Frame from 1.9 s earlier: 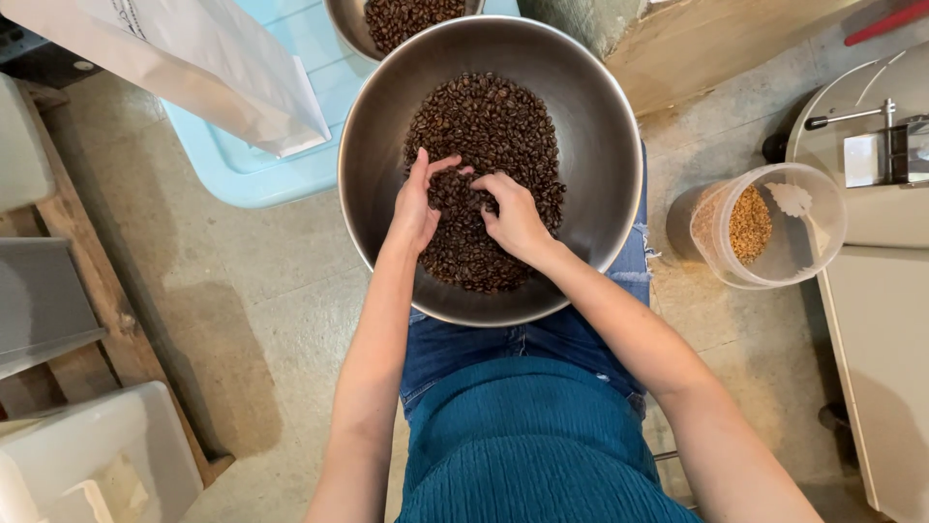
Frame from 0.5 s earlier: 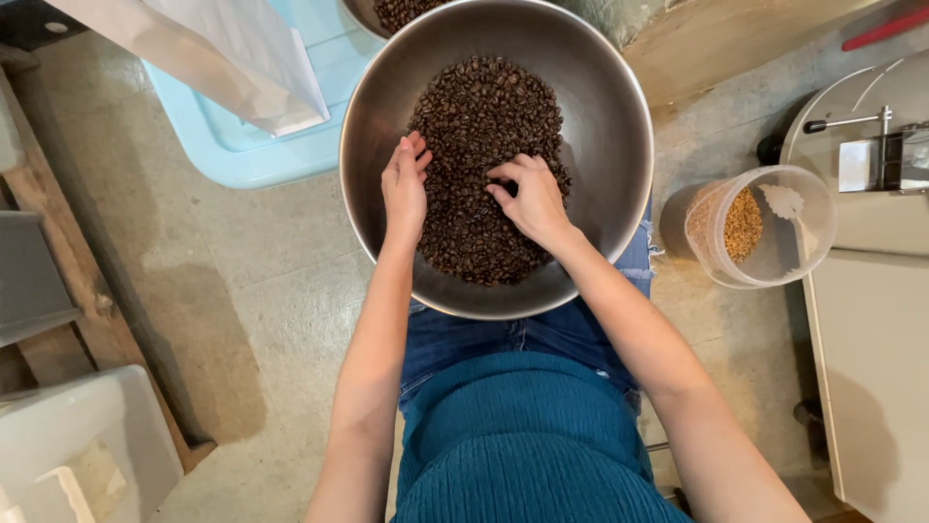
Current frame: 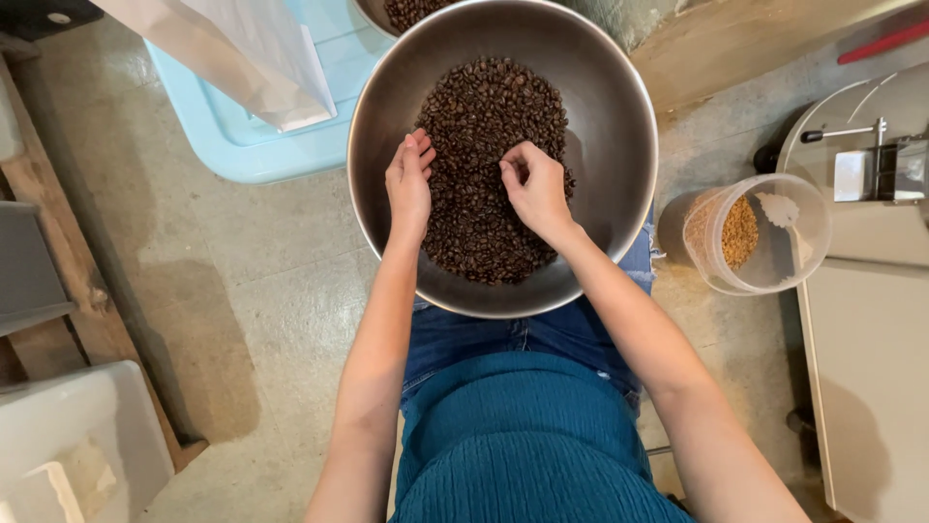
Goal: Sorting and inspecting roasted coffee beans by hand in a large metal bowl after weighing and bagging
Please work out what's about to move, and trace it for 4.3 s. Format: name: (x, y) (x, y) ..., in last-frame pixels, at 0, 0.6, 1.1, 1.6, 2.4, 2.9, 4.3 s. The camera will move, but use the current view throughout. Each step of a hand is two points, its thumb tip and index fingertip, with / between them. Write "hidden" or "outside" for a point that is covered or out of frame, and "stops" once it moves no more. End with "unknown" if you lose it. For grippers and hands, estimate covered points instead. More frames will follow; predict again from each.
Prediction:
left hand: (408, 137)/(423, 132) (415, 155)/(424, 145) (440, 190)/(424, 191) (445, 181)/(432, 191) stops
right hand: (504, 160)/(502, 162) (541, 95)/(535, 80) (563, 214)/(564, 211) (534, 227)/(537, 214) (524, 225)/(525, 217) (552, 218)/(550, 220) (536, 226)/(524, 222)

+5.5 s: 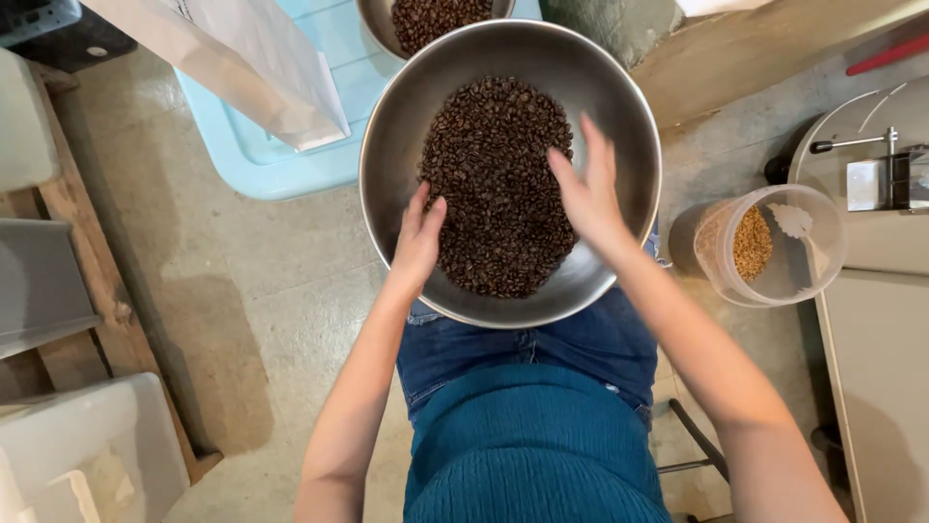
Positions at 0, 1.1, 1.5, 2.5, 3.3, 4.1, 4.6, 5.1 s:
left hand: (440, 199)/(426, 186) (491, 108)/(480, 128) (431, 151)/(430, 156) (414, 178)/(422, 170) (409, 179)/(420, 168) stops
right hand: (550, 149)/(579, 114) (517, 128)/(516, 140) (568, 156)/(565, 138) (522, 278)/(500, 255) (539, 218)/(545, 206) (546, 211)/(542, 206) stops

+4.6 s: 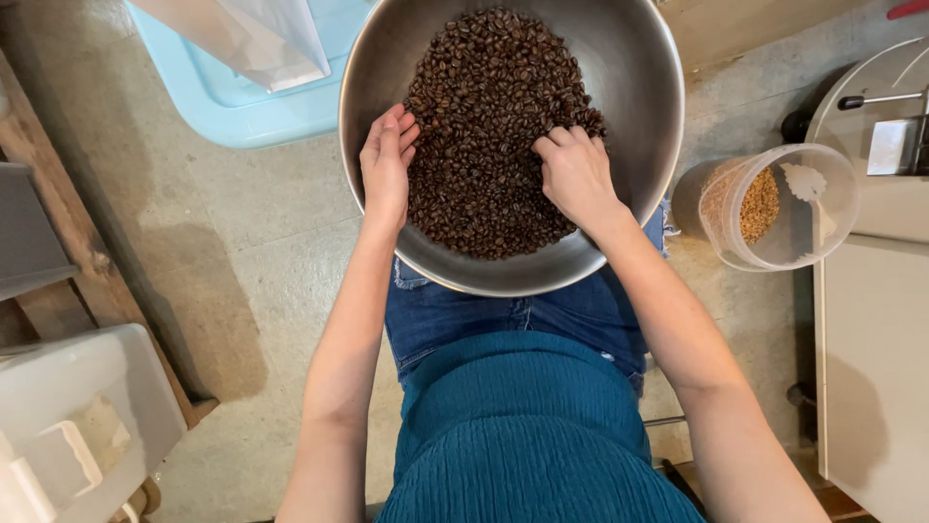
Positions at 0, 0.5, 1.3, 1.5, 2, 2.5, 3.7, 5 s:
pile of roasted coffee beans: (493, 132) (496, 133) (492, 141) (492, 148) (491, 148) (498, 139) (493, 152) (500, 152)
left hand: (389, 122)/(402, 108) (390, 121)/(403, 108) (437, 92)/(418, 104) (470, 81)/(448, 98) (461, 52)/(467, 68) (468, 148)/(469, 132) (437, 152)/(438, 130) (464, 111)/(441, 107)
right hand: (548, 163)/(539, 156) (541, 162)/(537, 156) (546, 111)/(549, 109) (484, 105)/(495, 97) (500, 62)/(494, 60) (498, 204)/(486, 187) (498, 76)/(503, 74) (548, 102)/(552, 87)

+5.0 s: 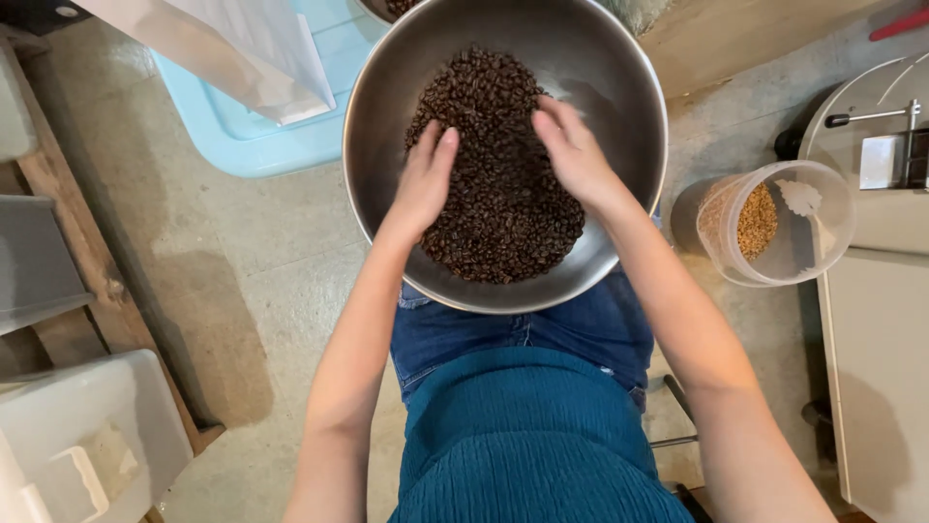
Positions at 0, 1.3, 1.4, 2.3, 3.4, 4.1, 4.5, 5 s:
left hand: (456, 129)/(435, 127) (450, 81)/(451, 100) (447, 80)/(450, 101) (447, 83)/(457, 101) (433, 95)/(452, 109) (439, 91)/(451, 106) (443, 79)/(457, 95) (441, 83)/(453, 99)
right hand: (536, 117)/(541, 103) (510, 98)/(520, 108) (513, 99)/(521, 106) (499, 145)/(497, 136) (544, 89)/(538, 69) (546, 108)/(536, 87) (511, 116)/(507, 102) (487, 122)/(486, 112)

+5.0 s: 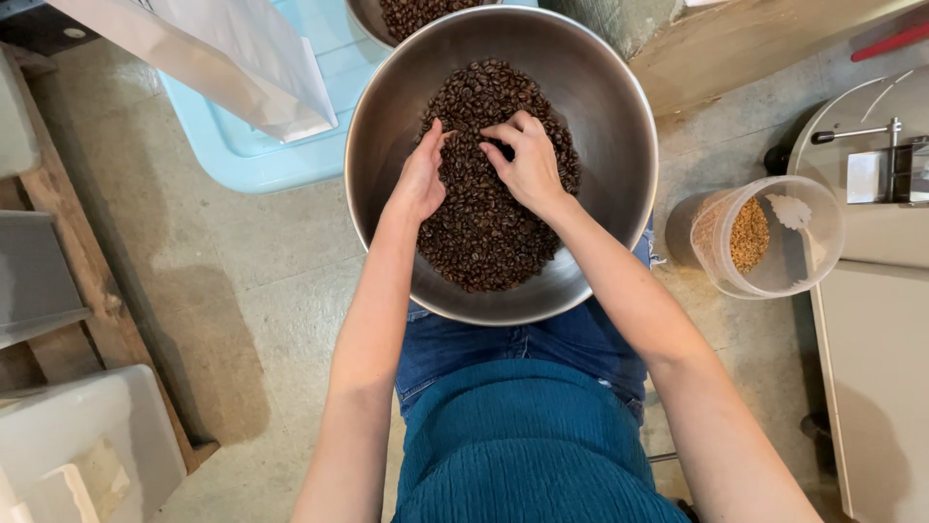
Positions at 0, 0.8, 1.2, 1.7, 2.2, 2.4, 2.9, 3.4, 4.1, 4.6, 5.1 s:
left hand: (442, 106)/(453, 121) (438, 115)/(452, 129) (431, 122)/(453, 131) (433, 129)/(438, 143) (439, 146)/(448, 140) (439, 149)/(446, 142) (439, 149)/(446, 141) (436, 143)/(446, 133) (439, 147)/(424, 115) (439, 149)/(425, 141) (423, 149)/(425, 136)
right hand: (486, 142)/(485, 133) (504, 119)/(497, 119) (462, 29)/(471, 24) (532, 103)/(537, 82) (530, 213)/(521, 202) (523, 220)/(514, 210) (532, 173)/(523, 171) (519, 150)/(512, 151) (554, 109)/(553, 95) (494, 151)/(510, 135) (475, 258)/(458, 221)

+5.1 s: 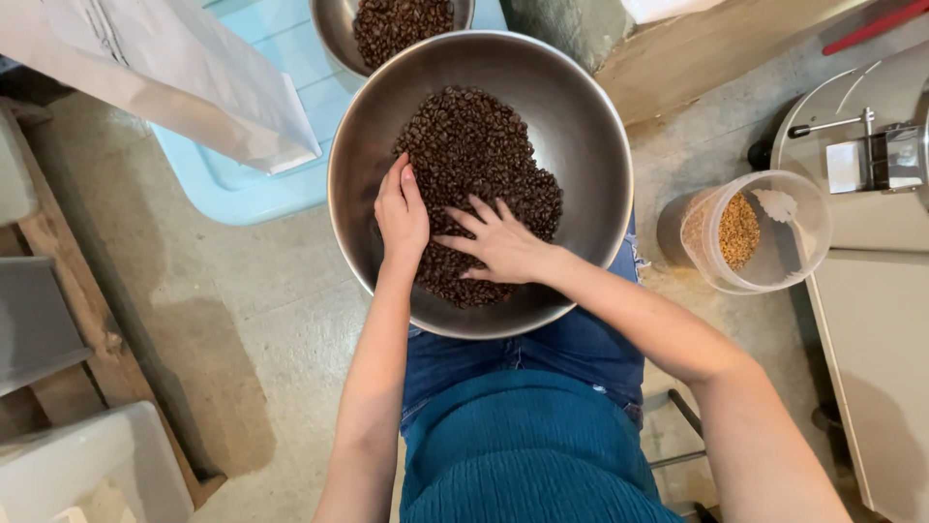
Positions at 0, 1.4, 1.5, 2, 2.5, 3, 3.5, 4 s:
left hand: (405, 169)/(406, 154) (427, 163)/(411, 147) (426, 164)/(411, 147) (429, 162)/(415, 148) (433, 164)/(423, 151) (438, 171)/(441, 159) (440, 169)/(444, 163) (423, 174)/(424, 163)
right hand: (464, 272)/(445, 236) (511, 183)/(505, 174) (511, 185)/(505, 176) (516, 184)/(504, 179) (511, 182)/(504, 180) (512, 178)/(504, 179) (517, 178)/(506, 174) (544, 176)/(541, 165)

